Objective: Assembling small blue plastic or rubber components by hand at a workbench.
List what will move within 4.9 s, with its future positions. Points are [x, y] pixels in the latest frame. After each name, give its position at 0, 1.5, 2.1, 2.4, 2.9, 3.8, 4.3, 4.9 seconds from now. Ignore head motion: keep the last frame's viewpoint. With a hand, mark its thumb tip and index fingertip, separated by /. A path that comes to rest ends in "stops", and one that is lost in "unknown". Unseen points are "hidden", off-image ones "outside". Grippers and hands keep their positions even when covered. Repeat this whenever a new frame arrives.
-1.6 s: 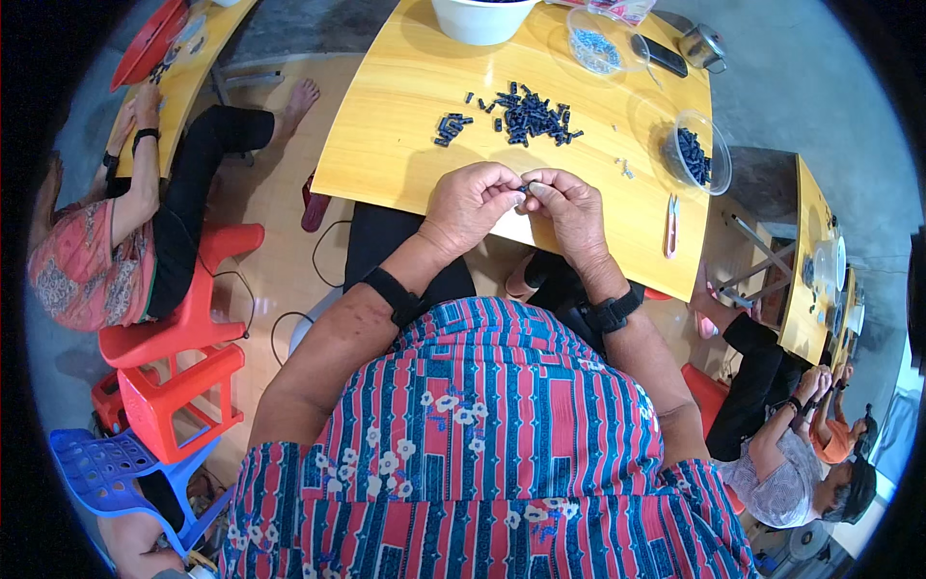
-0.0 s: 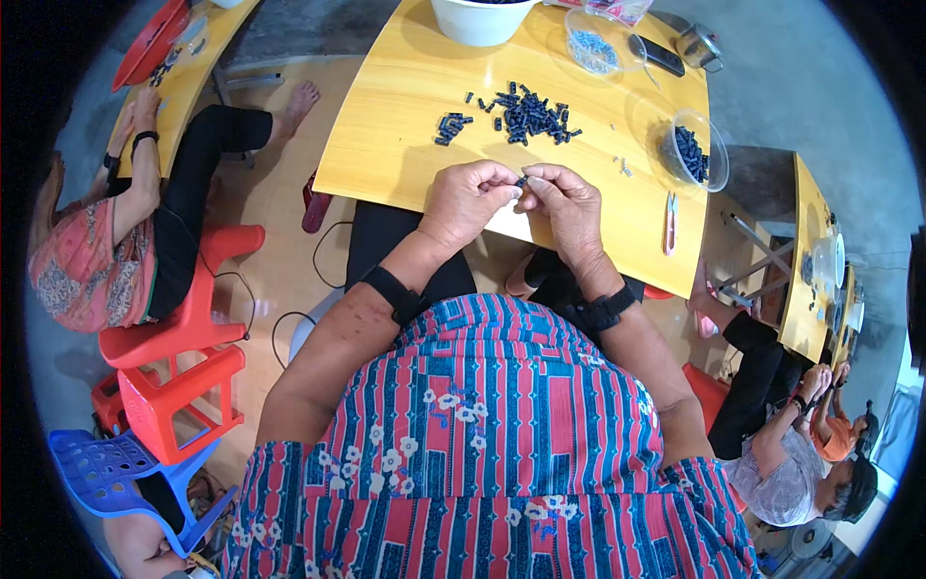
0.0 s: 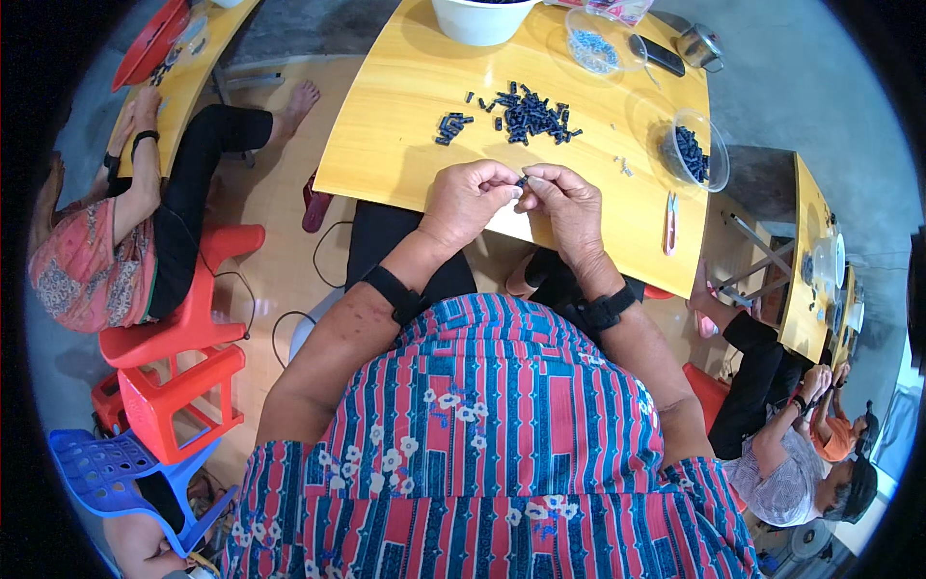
small dark blue plastic tube: [521, 182] hidden hidden hidden hidden [534, 199] [563, 184] hidden
left hand: [512, 190]/[513, 183] [525, 217]/[523, 203] [523, 223]/[516, 206] [522, 218]/[513, 198] [526, 233]/[519, 207] [528, 209]/[520, 203] [517, 212]/[516, 207] [522, 224]/[521, 222]
right hand: [534, 180]/[524, 174] [499, 154]/[489, 140] [488, 164]/[482, 153] [469, 189]/[469, 161] [456, 227]/[460, 175] [545, 199]/[532, 189] [581, 177]/[576, 176] [607, 144]/[608, 126]

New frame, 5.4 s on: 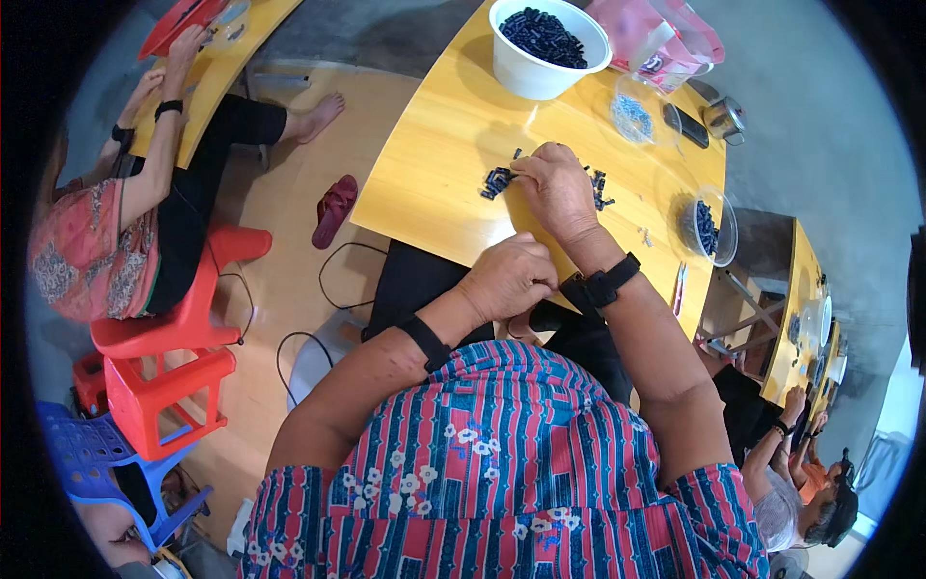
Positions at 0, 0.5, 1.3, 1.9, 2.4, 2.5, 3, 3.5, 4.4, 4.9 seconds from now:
small dark blue plastic tube: hidden [527, 184] [558, 266] [561, 266] [559, 259] [551, 253] stops
tiny pale grey-blue insert: hidden hidden hidden hidden hidden hidden hidden hidden [601, 251] [584, 238]
left hand: [547, 289]/[546, 287] [547, 287]/[546, 286] [549, 271]/[545, 268] [553, 271]/[553, 273] [550, 266]/[549, 261] [547, 262]/[546, 255] stops
right hand: [526, 180]/[519, 172] [541, 187]/[538, 177] [569, 272]/[570, 266] [566, 271]/[565, 262] [576, 265]/[574, 256] [602, 256]/[602, 249] [643, 234]/[642, 228] [638, 231]/[636, 229] [642, 253]/[643, 242] [596, 244]/[594, 239]

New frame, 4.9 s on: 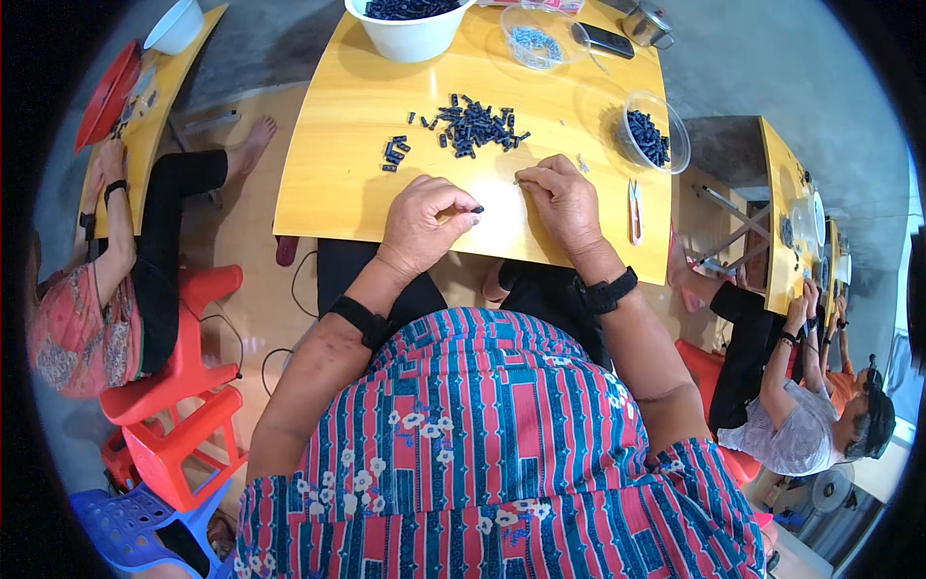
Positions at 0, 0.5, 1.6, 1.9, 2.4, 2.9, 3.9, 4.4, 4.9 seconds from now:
small dark blue plastic tube: [477, 210] [477, 210] [482, 203] [481, 204] [479, 201] [479, 190] [475, 195] [478, 208] [471, 199]
small dark blue plastic tube: [524, 136] [524, 136] [524, 136] [524, 136] [524, 136] [524, 136] [524, 136] [526, 139] [530, 158]
tiny pale grey-blue insert: [517, 182] hidden [488, 198] hidden hidden hidden hidden hidden hidden
right hand: [529, 186]/[524, 181] [523, 187]/[519, 183] [493, 199]/[483, 194] [491, 200]/[479, 196] [494, 201]/[480, 193] [486, 206]/[487, 187] [503, 201]/[498, 187] [535, 143]/[529, 137] [533, 163]/[530, 158]

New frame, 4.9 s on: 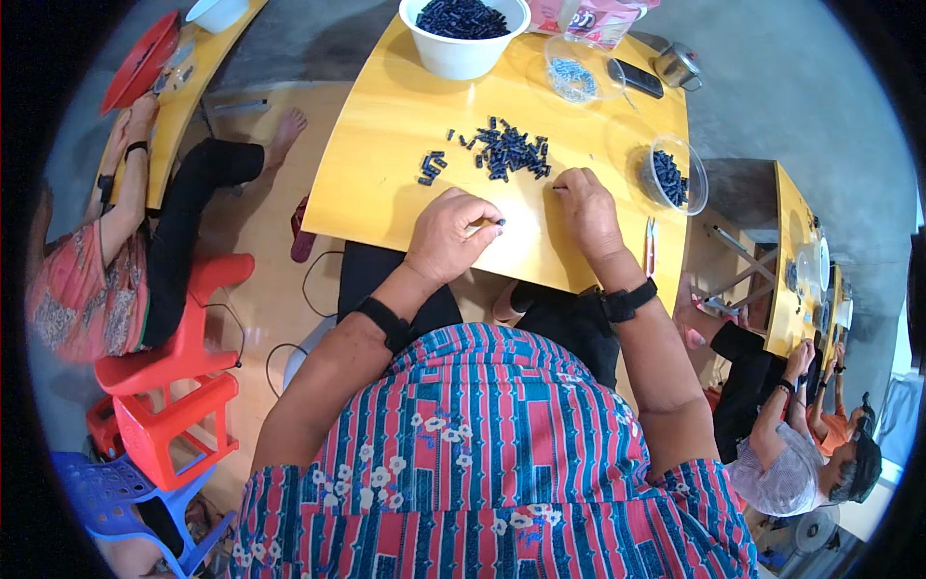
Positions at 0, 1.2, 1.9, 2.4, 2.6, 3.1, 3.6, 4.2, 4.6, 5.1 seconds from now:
small dark blue plastic tube: [499, 221] [506, 224] [506, 215] [504, 211] [505, 215] [503, 218] [510, 231] [518, 246] hidden hidden
small dark blue plastic tube: [558, 188] hidden [513, 213] [510, 208] [509, 211] [508, 215] [502, 199] [495, 177] hidden hidden
left hand: [499, 230]/[495, 222] [502, 231]/[498, 223] [498, 224]/[497, 216] [500, 220]/[498, 213] [500, 223]/[499, 218] [499, 227]/[502, 221] [505, 231]/[505, 225] [510, 250]/[510, 241] [511, 237]/[502, 219] [505, 246]/[501, 219]
right hand: [561, 193]/[558, 188] [522, 219]/[522, 208] [516, 221]/[513, 210] [519, 212]/[513, 205] [518, 211]/[512, 209] [514, 216]/[508, 214] [520, 222]/[516, 216] [506, 182]/[496, 165] [467, 207]/[461, 188] [441, 236]/[446, 203]

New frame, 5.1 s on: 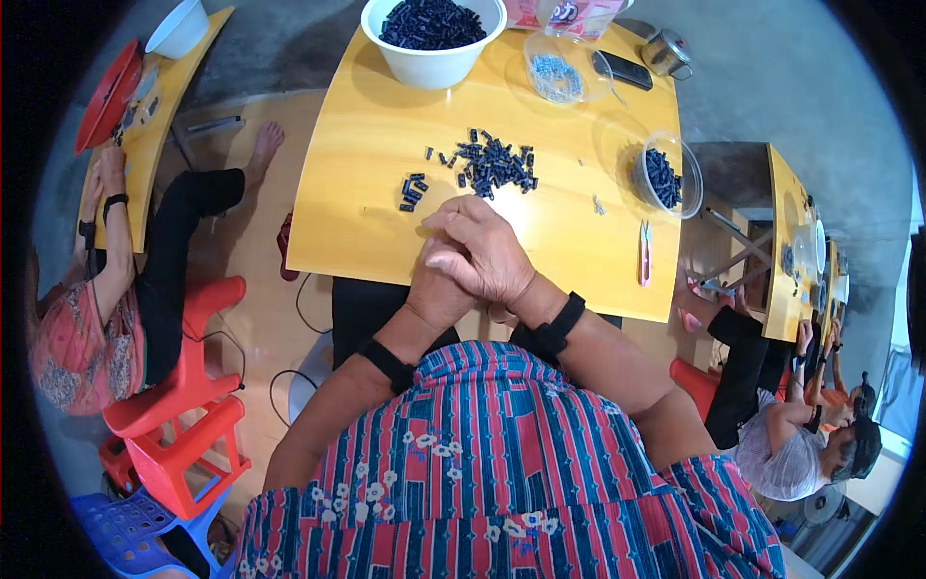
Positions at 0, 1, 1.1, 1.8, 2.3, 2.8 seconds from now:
left hand: [495, 262]/[489, 234] [497, 259]/[492, 253] [496, 259]/[491, 252] [489, 255]/[483, 250] [490, 261]/[496, 250] [495, 269]/[497, 261]
right hand: [428, 263]/[430, 225] [491, 205]/[473, 200] [509, 199]/[490, 193] [502, 248]/[495, 244] [667, 173]/[668, 167] [545, 167]/[545, 159]

